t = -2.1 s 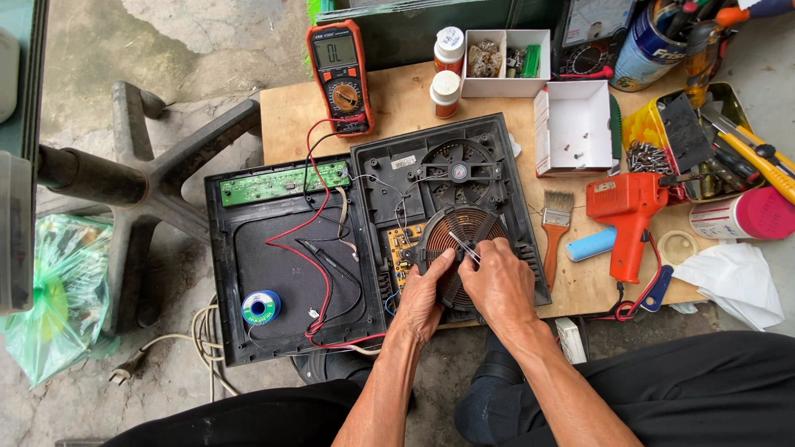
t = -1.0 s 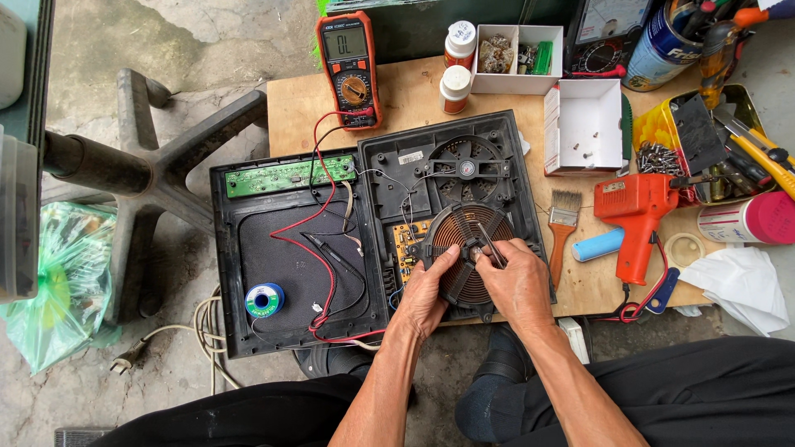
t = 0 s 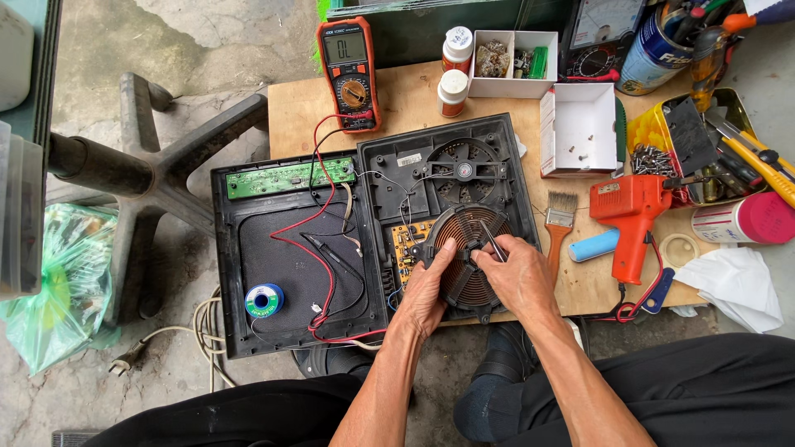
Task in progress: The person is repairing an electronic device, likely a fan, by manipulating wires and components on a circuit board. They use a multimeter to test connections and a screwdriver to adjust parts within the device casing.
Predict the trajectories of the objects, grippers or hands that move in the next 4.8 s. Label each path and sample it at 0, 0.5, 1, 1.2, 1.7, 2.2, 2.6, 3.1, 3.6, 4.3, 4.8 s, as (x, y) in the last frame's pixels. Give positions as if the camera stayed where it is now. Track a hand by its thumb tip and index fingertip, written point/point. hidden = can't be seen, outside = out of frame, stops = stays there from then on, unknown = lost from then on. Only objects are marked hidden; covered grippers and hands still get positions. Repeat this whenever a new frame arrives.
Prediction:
metal tweezers: (493, 242) (484, 245) (482, 245) (483, 247) (484, 248) (476, 248) (481, 247) (540, 252) (493, 249) stops
right hand: (475, 253)/(484, 251) (475, 258)/(477, 244) (476, 259)/(479, 250) (475, 259)/(478, 250) (474, 259)/(478, 249) (477, 259)/(482, 256) (477, 259)/(481, 253) (525, 253)/(530, 246) (483, 258)/(481, 251) stops

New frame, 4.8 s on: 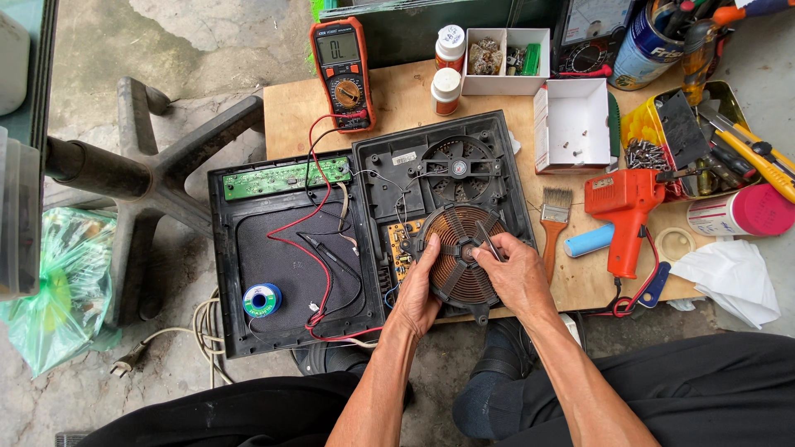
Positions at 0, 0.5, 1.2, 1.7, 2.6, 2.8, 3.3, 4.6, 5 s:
round copper induction coil: (467, 253) (462, 250) (474, 258) (480, 262) (479, 262) (479, 261) (479, 258) stops
metal tweezers: (489, 242) (546, 243) (484, 190) (463, 203) (458, 200) (457, 199) (450, 201) (528, 147) (525, 131)
left hand: (440, 234)/(451, 232) (430, 227)/(443, 229) (465, 243)/(457, 249) (454, 243)/(464, 244) (444, 275)/(443, 262) (436, 263)/(435, 258) (424, 238)/(421, 218) (439, 219)/(438, 205) (437, 218)/(438, 204)
right hand: (479, 250)/(479, 247) (524, 247)/(531, 246) (474, 201)/(481, 200) (445, 205)/(470, 215) (445, 204)/(466, 218) (443, 203)/(465, 216) (444, 206)/(453, 214) (513, 159)/(513, 157) (524, 146)/(521, 141)

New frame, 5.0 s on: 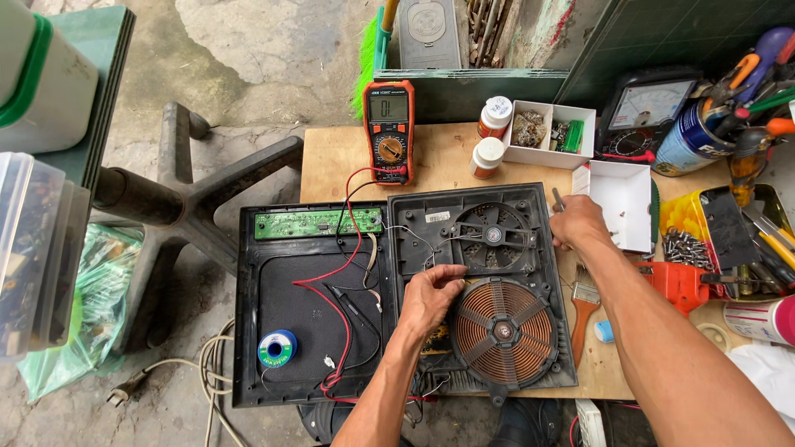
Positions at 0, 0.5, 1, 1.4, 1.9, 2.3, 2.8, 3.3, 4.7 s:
round copper induction coil: (502, 332) (502, 332) (502, 332) (507, 337) (519, 354) (523, 359) (518, 355) (514, 351) (499, 343)
metal tweezers: (559, 202) (576, 193) (531, 272) (522, 262) (533, 278) (551, 279) (528, 277) (519, 273) (486, 267)
small white tissue wad: (556, 213) (562, 205) (508, 271) (507, 271) (512, 291) (524, 297) (512, 294) (502, 287) (474, 274)
small white sensor with thin wires: hidden hidden hidden hidden hidden hidden hidden (482, 308) (452, 295)
left hand: (467, 286)/(468, 271) (457, 292)/(465, 279) (454, 291)/(457, 282) (457, 292)/(455, 285) (461, 336)/(463, 323) (494, 352)/(491, 336) (477, 324)/(491, 332) (487, 309)/(484, 314) (450, 291)/(458, 298)
right hand: (557, 217)/(554, 211) (574, 209)/(569, 213) (513, 273)/(515, 265) (509, 275)/(509, 268) (522, 290)/(518, 292) (533, 297)/(530, 294) (519, 292)/(513, 291) (504, 286)/(500, 279) (478, 278)/(473, 270)

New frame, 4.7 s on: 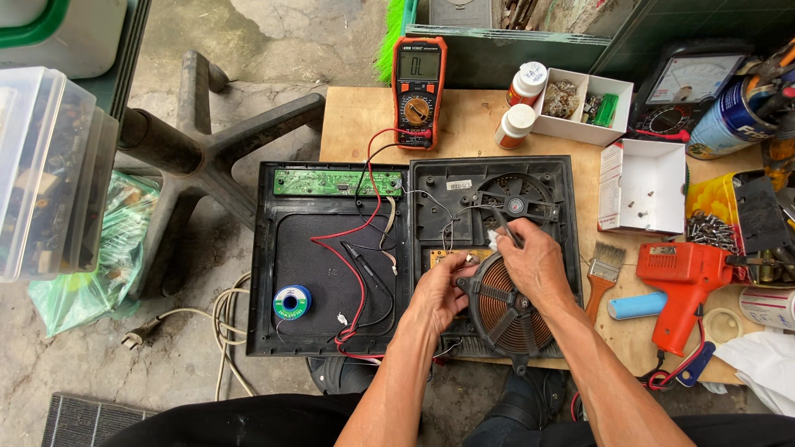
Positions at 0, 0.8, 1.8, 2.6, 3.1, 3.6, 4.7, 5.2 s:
metal tweezers: (508, 231) (482, 254) (485, 238) (487, 243) (489, 244) (486, 242) (484, 239) (477, 248)
small white tissue wad: (494, 238) (473, 259) (482, 255) (477, 253) (476, 253) (474, 252) (471, 251) hidden
right hand: (499, 241)/(494, 233) (483, 263)/(477, 261) (486, 250)/(484, 252) (484, 252)/(484, 250) (483, 261)/(479, 253) (481, 253)/(481, 253) (480, 252)/(480, 249) (476, 262)/(475, 260)

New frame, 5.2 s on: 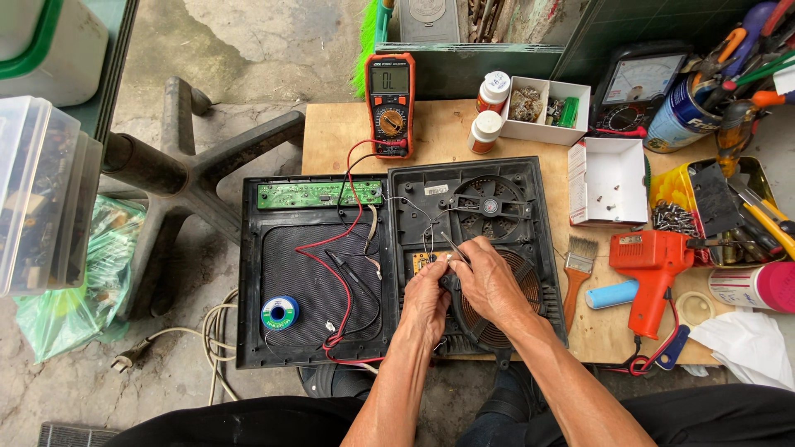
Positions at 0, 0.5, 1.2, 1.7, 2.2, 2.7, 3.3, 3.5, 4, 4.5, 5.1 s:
metal tweezers: (456, 248) (459, 246) (485, 241) (484, 233) (501, 247) (488, 243) (498, 242) (497, 242) (482, 243) (556, 203) (559, 178)
left hand: (445, 257)/(449, 264) (448, 256)/(453, 263) (450, 261)/(458, 262) (452, 261)/(457, 265) (458, 267)/(464, 272) (457, 273)/(448, 260) (461, 277)/(449, 251) (452, 272)/(443, 240) (443, 286)/(445, 272) (432, 295)/(439, 262) (447, 303)/(445, 279)
right hand: (455, 262)/(455, 260) (457, 258)/(456, 254) (475, 248)/(472, 248) (477, 243)/(473, 240) (490, 250)/(484, 243) (481, 252)/(476, 247) (491, 251)/(484, 247) (490, 251)/(482, 247) (478, 252)/(469, 248) (547, 207)/(543, 210) (561, 194)/(566, 198)

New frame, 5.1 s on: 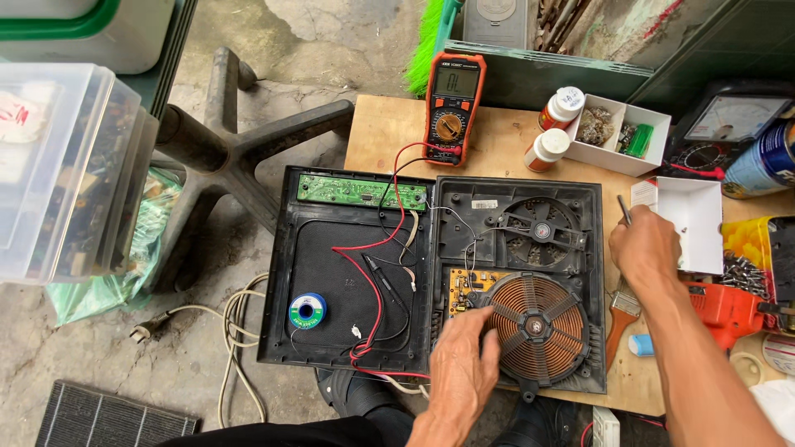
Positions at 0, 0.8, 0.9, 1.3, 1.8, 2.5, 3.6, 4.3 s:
metal tweezers: (625, 212) (542, 357) (549, 331) (539, 341) (543, 345) (519, 285) (495, 298) (514, 277)
small white sensor with thin wires: hidden (480, 320) (470, 318) (470, 318) (468, 319) (474, 284) (468, 282) (470, 276)
left hand: (492, 333)/(492, 307) (474, 324)/(477, 317) (464, 323)/(464, 314) (465, 326)/(464, 305) (462, 327)/(469, 302) (466, 335)/(471, 311) (489, 344)/(473, 306) (491, 344)/(474, 308)
right hand: (626, 230)/(628, 234) (537, 311)/(516, 327) (573, 305)/(537, 326) (515, 348)/(523, 331) (521, 349)/(532, 334) (503, 287)/(504, 286) (488, 299)/(483, 294) (499, 278)/(500, 277)

